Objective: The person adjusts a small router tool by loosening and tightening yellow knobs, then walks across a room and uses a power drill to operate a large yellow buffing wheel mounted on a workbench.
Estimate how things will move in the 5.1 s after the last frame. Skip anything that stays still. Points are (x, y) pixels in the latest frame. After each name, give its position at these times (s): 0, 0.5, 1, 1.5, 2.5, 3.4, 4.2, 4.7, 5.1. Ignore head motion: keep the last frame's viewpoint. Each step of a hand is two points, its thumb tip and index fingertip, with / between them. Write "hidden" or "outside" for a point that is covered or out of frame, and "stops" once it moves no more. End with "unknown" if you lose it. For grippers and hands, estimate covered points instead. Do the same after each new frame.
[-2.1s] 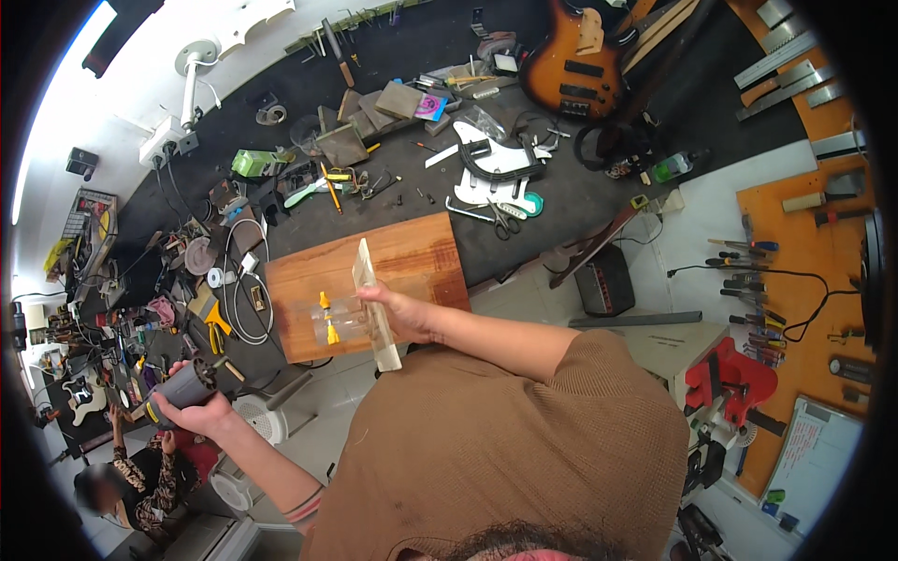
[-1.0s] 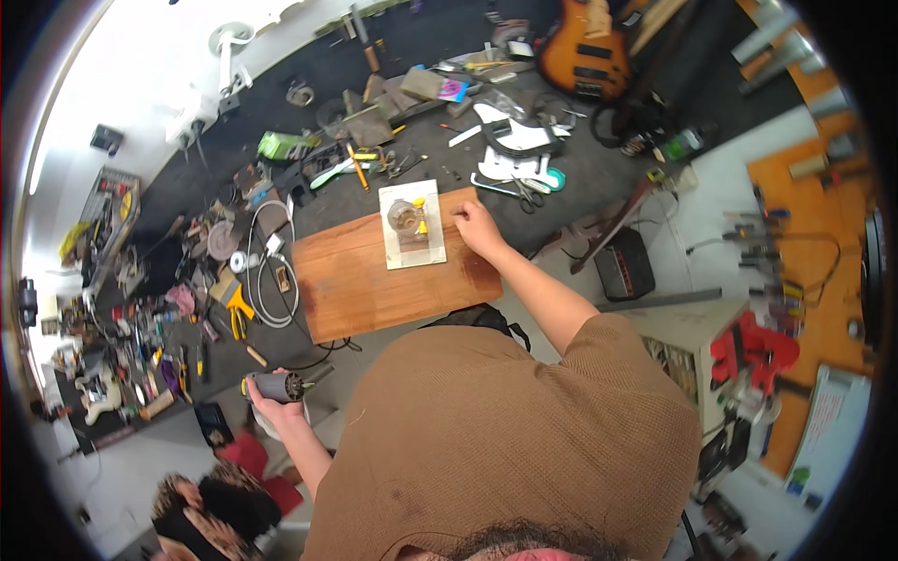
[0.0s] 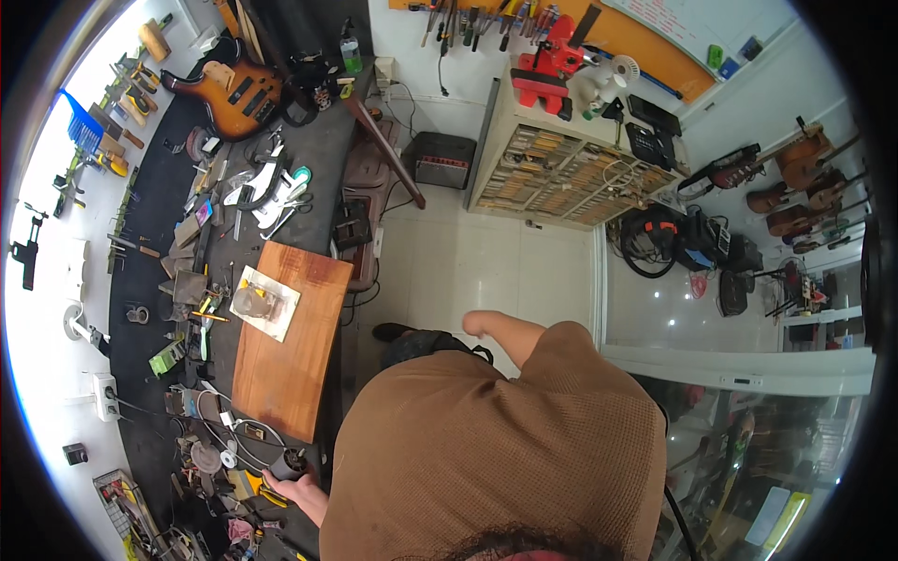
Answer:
gray trim router motor: (286, 467) (299, 485) (306, 506) (314, 542) (299, 531) stops
left hand: (260, 466)/(270, 460) (283, 497)/(286, 484) (306, 516)/(311, 510) (317, 540)/(322, 534) (297, 522)/(320, 514) (304, 514)/(317, 513) (319, 514)/(323, 519) (328, 512)/(326, 514) (330, 516)/(327, 517)
right hand: (476, 332)/(473, 335) (411, 297)/(420, 299) (347, 318)/(363, 308) (297, 436)/(299, 430) (273, 462)/(268, 455) (283, 473)/(271, 475) (291, 481)/(284, 479) (295, 477)/(287, 480) (303, 428)/(301, 426)

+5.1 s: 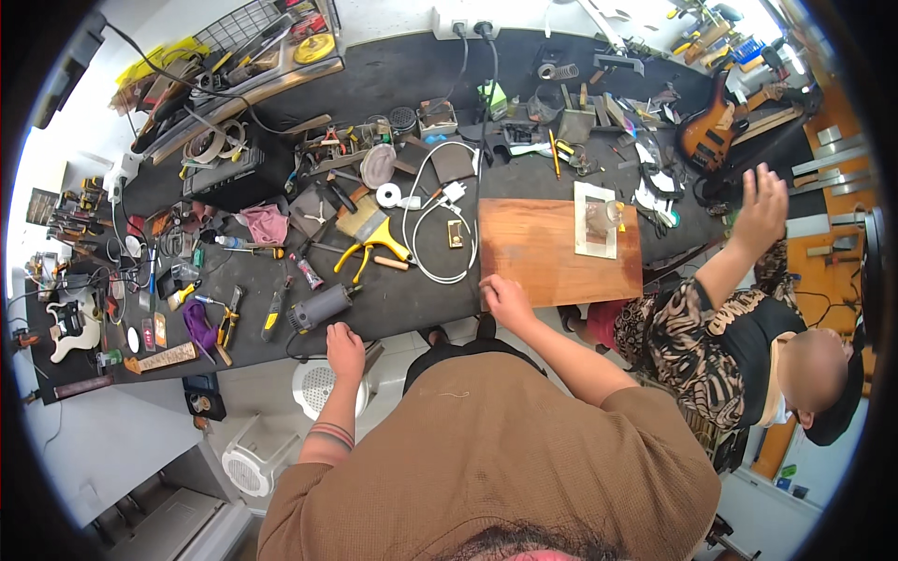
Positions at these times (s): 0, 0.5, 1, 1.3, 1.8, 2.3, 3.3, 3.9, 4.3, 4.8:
small silver spanner: hidden hidden (410, 121) (410, 173) (354, 312) (352, 304) stops
left hand: (350, 334)/(346, 331) (353, 336)/(347, 330) (361, 339)/(353, 334) (360, 337)/(353, 332) (369, 325)/(363, 323) (365, 316)/(359, 314) stops
right hand: (487, 290)/(485, 287) (425, 187)/(425, 177) (423, 111)/(425, 116) (437, 157)/(437, 167) (365, 295)/(362, 285) stops

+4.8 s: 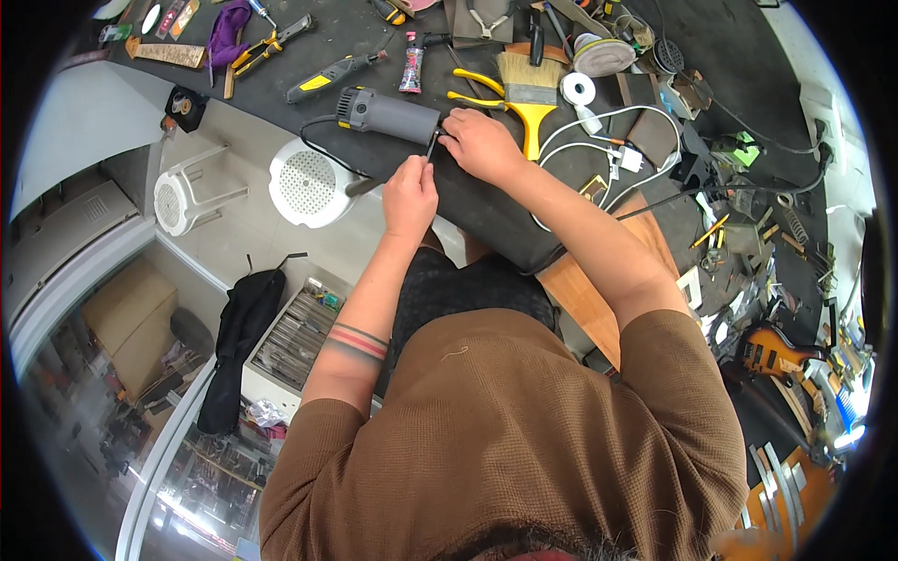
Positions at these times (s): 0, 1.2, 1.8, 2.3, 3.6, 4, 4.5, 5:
left hand: (430, 164)/(426, 167) (429, 163)/(417, 160) (397, 210)/(395, 204) (455, 277)/(459, 275) (464, 465)/(468, 462) (463, 489)/(465, 488) (423, 520)/(422, 519) (387, 508)/(387, 507)
right hand: (445, 140)/(452, 132) (459, 161)/(461, 130) (477, 216)/(483, 184) (476, 313)/(481, 305) (434, 463)/(444, 462) (431, 492)/(436, 489) (398, 498)/(401, 495) (369, 500)/(371, 498)

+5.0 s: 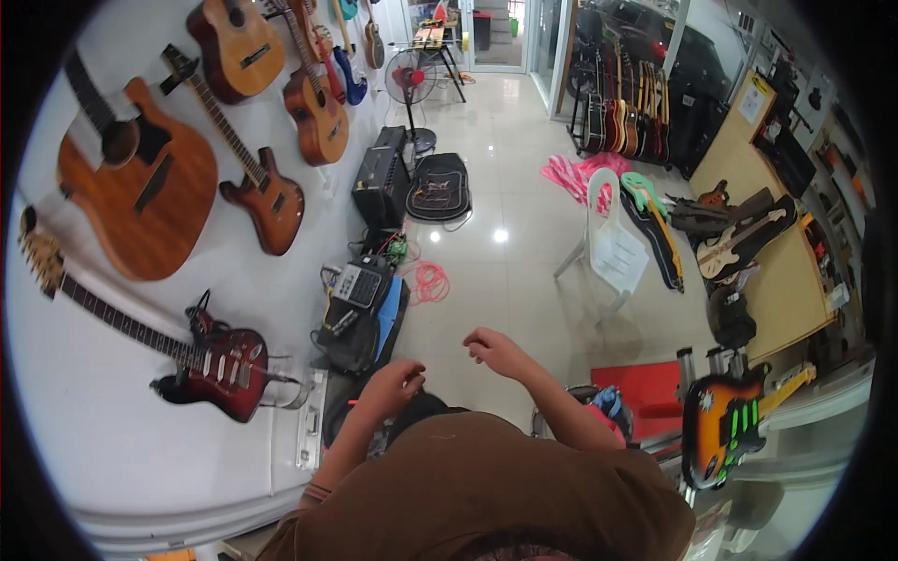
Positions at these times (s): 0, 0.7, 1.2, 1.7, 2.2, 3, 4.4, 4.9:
red-handled pliers: hidden hidden hidden hidden hidden (453, 3) hidden (428, 26)
left hand: (423, 380)/(421, 372) (543, 164)/(545, 164) (515, 115)/(514, 115) (506, 65)/(506, 65) (508, 50)/(508, 52) (494, 16)/(493, 15) (442, 33)/(438, 34) (434, 34)/(434, 35)
right hand: (472, 345)/(467, 344) (564, 204)/(560, 212) (546, 103)/(544, 108) (524, 71)/(526, 76) (521, 49)/(526, 55) (513, 36)/(514, 37) (432, 36)/(431, 36) (433, 34)/(431, 34)

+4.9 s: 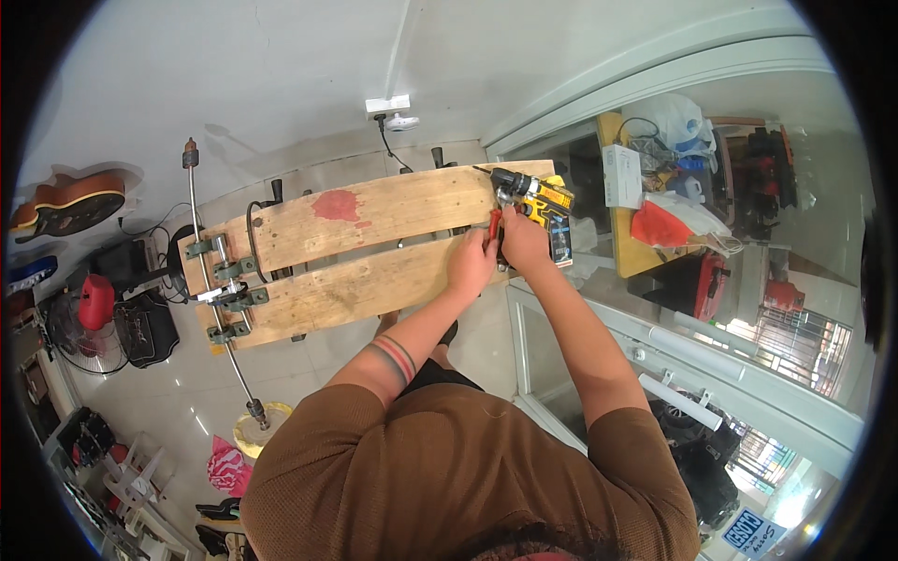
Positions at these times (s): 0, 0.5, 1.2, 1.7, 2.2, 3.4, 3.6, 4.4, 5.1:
adjustable wrench: (504, 231) (471, 213) (444, 213) (371, 309) (253, 511) (128, 459) (122, 431) (218, 283) (199, 269)
left hand: (491, 241)/(487, 237) (474, 214)/(472, 226) (440, 269)/(432, 260) (381, 432)/(373, 423) (278, 521)/(272, 509) (139, 465)/(137, 470) (135, 445)/(135, 439) (227, 299)/(221, 285) (210, 287)/(205, 276)
right hand: (506, 230)/(510, 221) (482, 238)/(491, 218) (457, 227)/(454, 213) (379, 323)/(381, 310) (249, 517)/(255, 509) (148, 431)/(150, 425) (170, 409)/(171, 396) (225, 294)/(224, 284) (241, 291)/(243, 265)

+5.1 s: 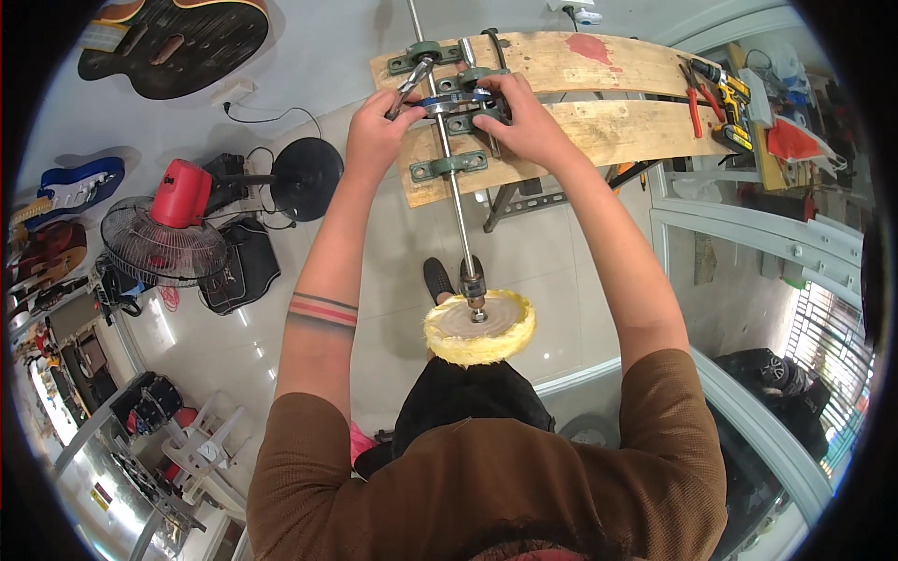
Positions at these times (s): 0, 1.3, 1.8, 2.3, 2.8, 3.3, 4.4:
adjustable wrench: (407, 87) (416, 94) (435, 81) (439, 82) (434, 87) (412, 92) (375, 95)
blue drive belt: (455, 101) (462, 103) (478, 100) (475, 99) (473, 99) (463, 100) (462, 108)
left hand: (423, 110)/(411, 100) (426, 113)/(415, 103) (440, 106)/(437, 95) (442, 106)/(436, 96) (435, 108)/(425, 101) (424, 111)/(412, 107) (398, 95)/(396, 81)
right hand: (480, 112)/(485, 83) (501, 103)/(503, 86) (527, 95)/(525, 84) (531, 96)/(532, 85) (526, 98)/(524, 84) (506, 128)/(498, 82) (504, 103)/(509, 60)

